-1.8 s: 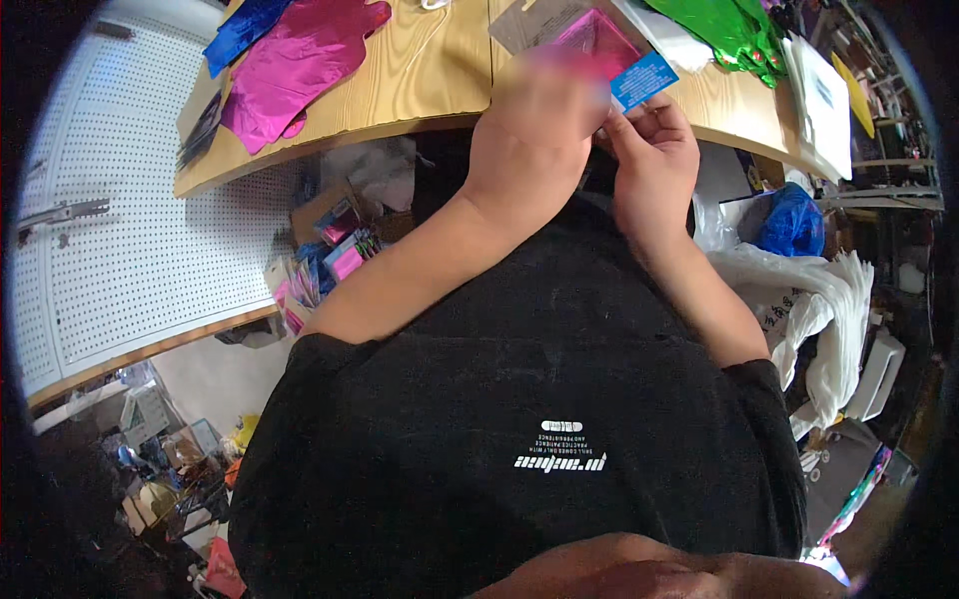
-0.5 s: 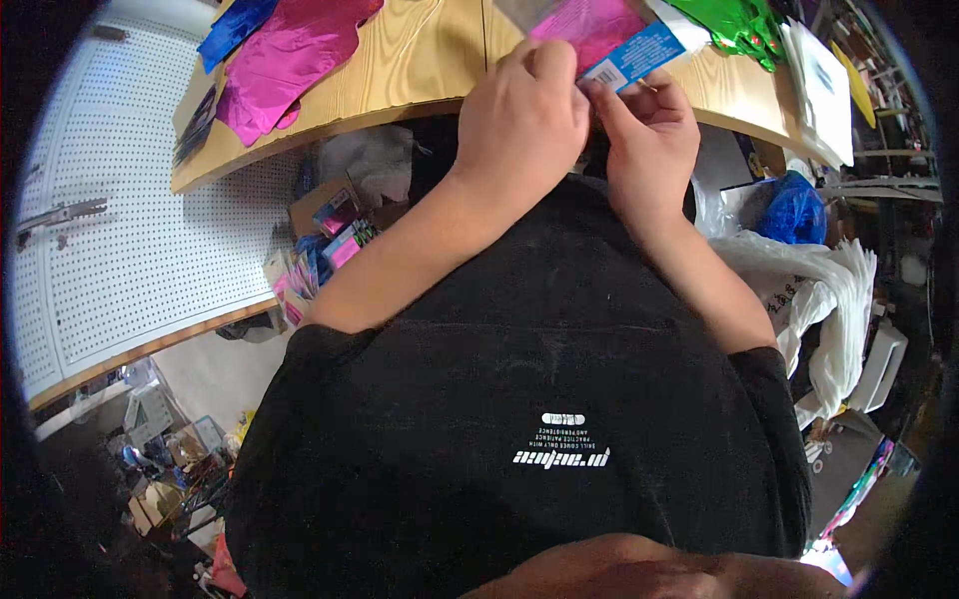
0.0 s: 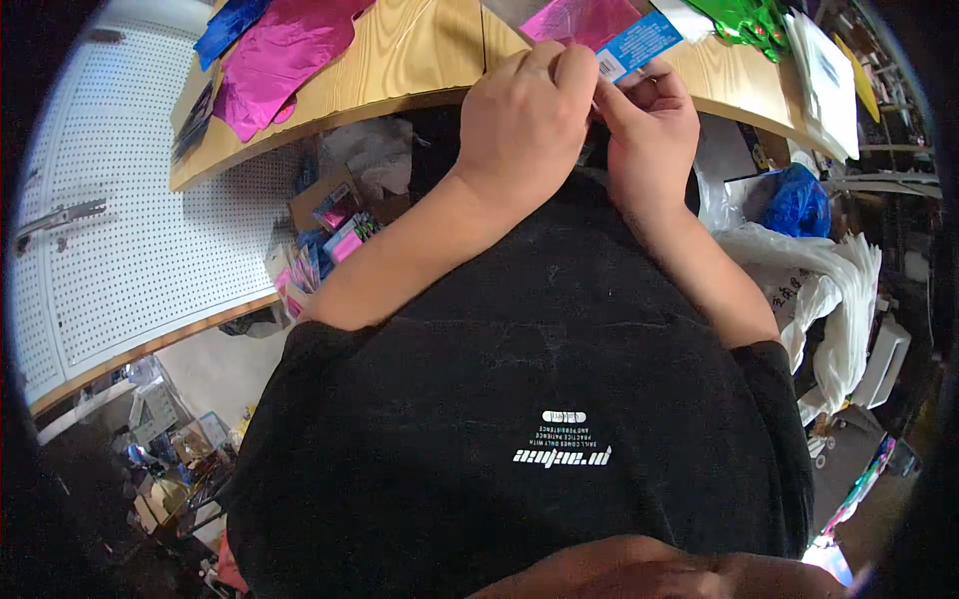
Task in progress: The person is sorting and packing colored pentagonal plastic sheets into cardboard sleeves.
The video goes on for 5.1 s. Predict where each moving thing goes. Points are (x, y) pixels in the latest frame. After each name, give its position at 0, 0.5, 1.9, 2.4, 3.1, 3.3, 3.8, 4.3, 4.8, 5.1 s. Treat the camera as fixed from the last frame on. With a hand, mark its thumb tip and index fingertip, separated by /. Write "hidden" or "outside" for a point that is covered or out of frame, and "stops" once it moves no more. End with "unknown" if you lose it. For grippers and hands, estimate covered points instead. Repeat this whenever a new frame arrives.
clear packet with cardboard backing, folded pink foil and blue label: (581, 22) (571, 30) (530, 64) (517, 81) (515, 81) (515, 82) (481, 41) (474, 24) (467, 24) (466, 25)
left hand: (574, 89)/(571, 75) (540, 39)/(529, 40) (467, 8)/(472, 13) (465, 14)/(468, 21) (456, 16)/(465, 17) (459, 32)/(462, 24) (453, 35)/(431, 0) (529, 95)/(514, 42) (514, 80)/(508, 37) (504, 76)/(499, 41)
right hand: (595, 76)/(613, 58) (598, 83)/(600, 61) (595, 108)/(595, 109) (586, 123)/(589, 126) (593, 111)/(602, 109) (594, 110)/(602, 107) (593, 91)/(597, 82) outside outside outside

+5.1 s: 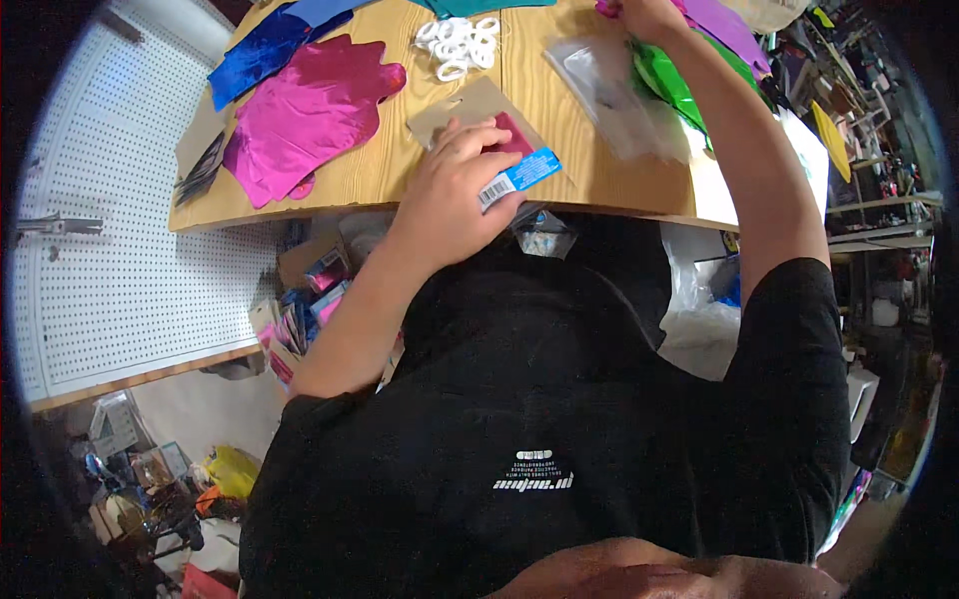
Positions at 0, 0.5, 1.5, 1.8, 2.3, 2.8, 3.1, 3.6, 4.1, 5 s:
clear packet with cardboard backing, folded pink foil and blue label: (487, 135) (481, 130) (484, 130) (485, 135) (493, 142) (502, 154) (523, 180) (545, 225) (570, 250) (577, 256)
thin translucent straw: hidden (589, 135) (577, 209) (574, 199) (606, 202) (602, 181) (617, 165) hidden hidden hidden
left hand: (517, 191)/(516, 156) (513, 184)/(506, 176) (510, 171)/(504, 165) (513, 181)/(509, 175) (517, 195)/(513, 186) (514, 237)/(531, 210) (540, 266)/(563, 237) (550, 193)/(536, 159) (568, 184)/(563, 161) (573, 197)/(564, 192)
right hand: (621, 15)/(621, 17) (632, 179)/(631, 162) (596, 232)/(596, 219) (590, 206)/(592, 194) (576, 201)/(583, 170) (574, 184)/(583, 160) (595, 171)/(604, 148) (594, 191)/(605, 142) (597, 197)/(585, 166) (582, 236)/(569, 205)

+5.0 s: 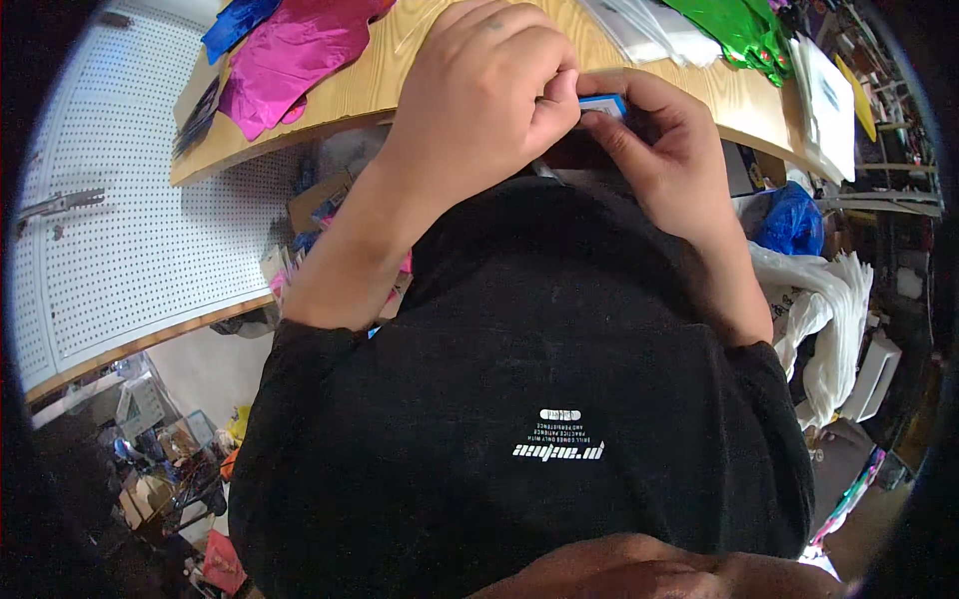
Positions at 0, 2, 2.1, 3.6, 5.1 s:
clear packet with cardboard backing, folded pink foil and blue label: (584, 138) (613, 155) (612, 154) (581, 153) (304, 227)
thin clear adhesive liner strip: hidden (473, 186) (477, 163) hidden hidden
left hand: (572, 66)/(560, 58) (456, 129)/(455, 131) (463, 138)/(460, 136) (509, 59)/(526, 38) (268, 210)/(270, 201)
right hand: (590, 122)/(573, 90) (676, 99)/(666, 66) (675, 100)/(664, 67) (630, 89)/(616, 61) (637, 106)/(627, 62)

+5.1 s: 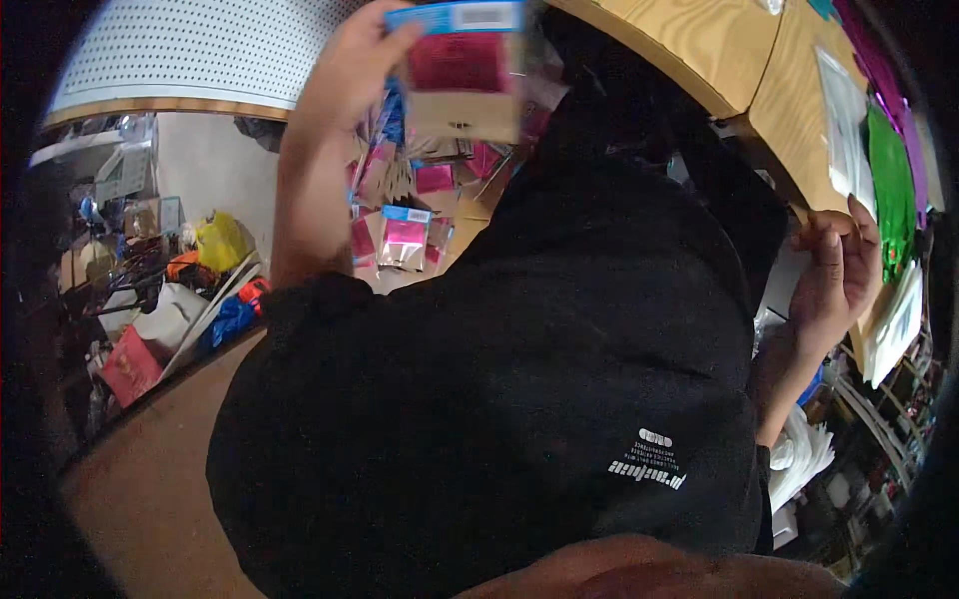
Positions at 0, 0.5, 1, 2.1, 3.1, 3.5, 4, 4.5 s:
clear packet with cardboard backing, folded pink foil and blue label: (458, 69) (416, 123) (426, 119) stops
left hand: (418, 26)/(423, 19) (402, 94)/(387, 84) (402, 88)/(390, 78) outside outside outside outside unknown
right hand: (830, 227)/(845, 192) (785, 200)/(793, 169) (765, 197)/(772, 179) outside outside outside stops

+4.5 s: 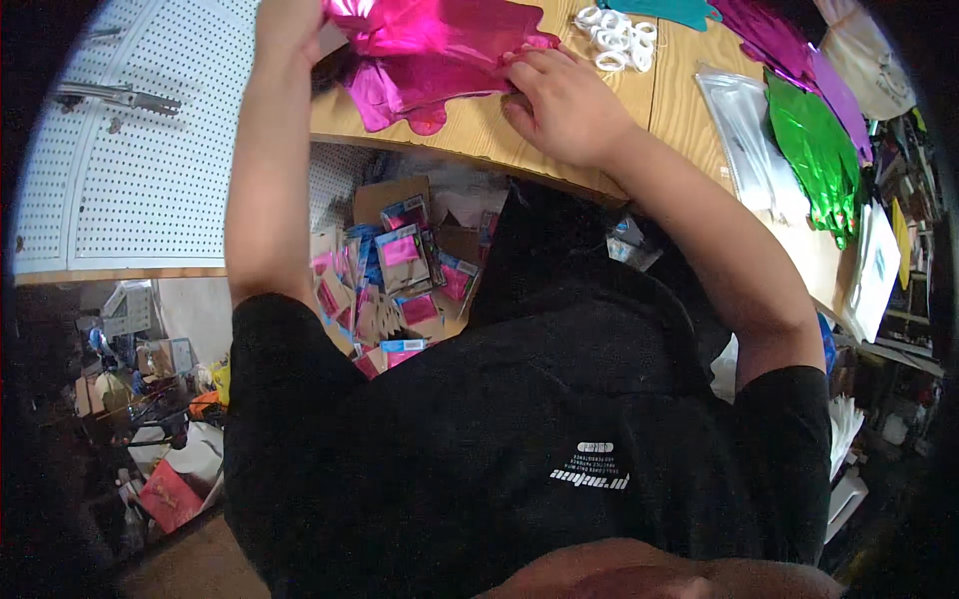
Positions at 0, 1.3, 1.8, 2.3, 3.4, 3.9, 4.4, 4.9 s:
pink pentagonal foil sheet: (412, 21) outside (633, 108) (656, 137) (620, 138) stops
dark blue pentagonal foil sheet: (362, 12) (362, 12) (362, 12) outside outside outside outside outside
left hand: outside (506, 7)/outside (645, 193)/(654, 152) outside outside outside outside outside
right hand: (515, 103)/(515, 69) (600, 27)/outside (700, 139)/(728, 103) (727, 163)/(750, 145) (433, 12)/outside (432, 7)/outside (429, 7)/outside (430, 8)/outside

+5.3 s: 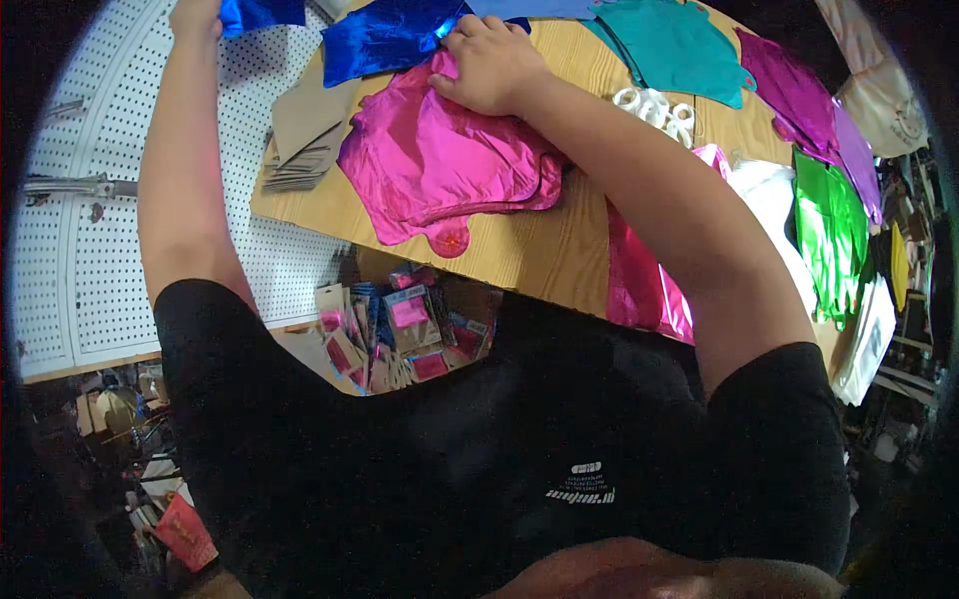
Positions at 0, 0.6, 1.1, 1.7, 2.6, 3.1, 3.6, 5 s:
dark blue pentagonal foil sheet: (262, 13) (362, 71) (622, 240) (688, 247) (673, 238) (673, 266) stops
light blue pentagonal foil sheet: (536, 7) hidden hidden hidden (591, 5) outside outside (727, 274)
left hand: outside (363, 114)/(337, 97) (657, 339)/(677, 321) (626, 327)/(635, 296) (570, 19)/outside (540, 3)/outside outside (649, 276)/(673, 256)
right hand: (438, 69)/(449, 27) outside/(528, 40) (732, 269)/(746, 209) (759, 302)/(779, 279) (750, 302)/(766, 310) (705, 158)/(726, 146) (575, 35)/(588, 13) (783, 201)/(750, 164)

